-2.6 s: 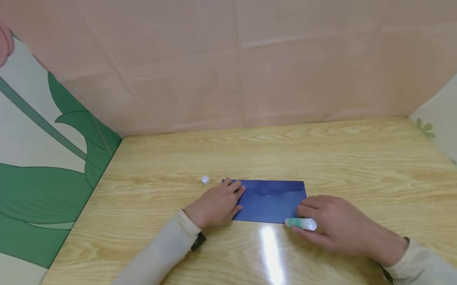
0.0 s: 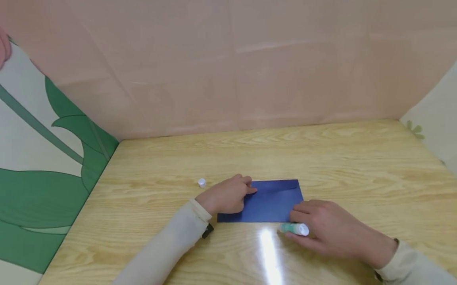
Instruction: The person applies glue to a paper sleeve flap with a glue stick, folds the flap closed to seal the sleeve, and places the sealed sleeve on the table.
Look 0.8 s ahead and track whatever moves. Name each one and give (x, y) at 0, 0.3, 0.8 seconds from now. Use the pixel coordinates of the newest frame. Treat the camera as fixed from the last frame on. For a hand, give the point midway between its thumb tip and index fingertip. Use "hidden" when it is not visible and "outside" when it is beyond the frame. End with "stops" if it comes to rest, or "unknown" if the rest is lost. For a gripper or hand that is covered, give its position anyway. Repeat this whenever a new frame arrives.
left hand: (258, 193) (273, 193) unknown

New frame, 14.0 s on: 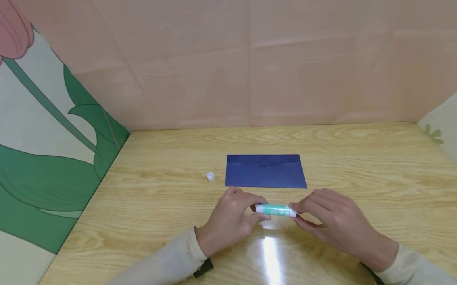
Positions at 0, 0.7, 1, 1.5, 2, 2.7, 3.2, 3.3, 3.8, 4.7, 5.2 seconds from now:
green and white glue stick: (276, 210) (278, 213) (281, 218) (283, 222) (289, 215) (285, 212) (290, 206) (291, 202) stops
small white glue stick cap: (211, 176) (211, 176) (211, 176) (211, 176) (211, 176) (211, 177) (212, 177) (212, 178) (213, 182) (233, 191) (242, 195)
left hand: (278, 214) (280, 217) (283, 222) (285, 225) (252, 196) (219, 177) (220, 181) (220, 181) (222, 185) (244, 193) (251, 197)
right hand: (303, 215) (295, 217) (289, 222) (290, 226) (296, 218) (294, 213) (296, 209) (297, 206) stops

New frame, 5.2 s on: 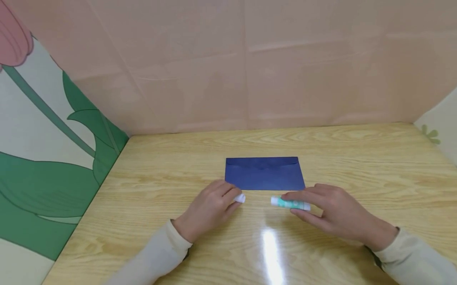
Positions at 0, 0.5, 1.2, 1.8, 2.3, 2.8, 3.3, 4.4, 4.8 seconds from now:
green and white glue stick: (291, 204) (288, 205) (285, 209) (283, 215) (283, 216) (282, 217) (282, 219) (281, 214) (280, 215)
small white glue stick cap: (241, 198) (247, 205) (256, 211) (259, 215) stops
left hand: (250, 200) (255, 207) (265, 212) (269, 217) (270, 219) (270, 220) (269, 220) (270, 216) (267, 216)
right hand: (296, 207) (295, 210) (294, 212) (290, 218) (289, 221) (292, 221) (292, 223) (292, 219) (290, 219)

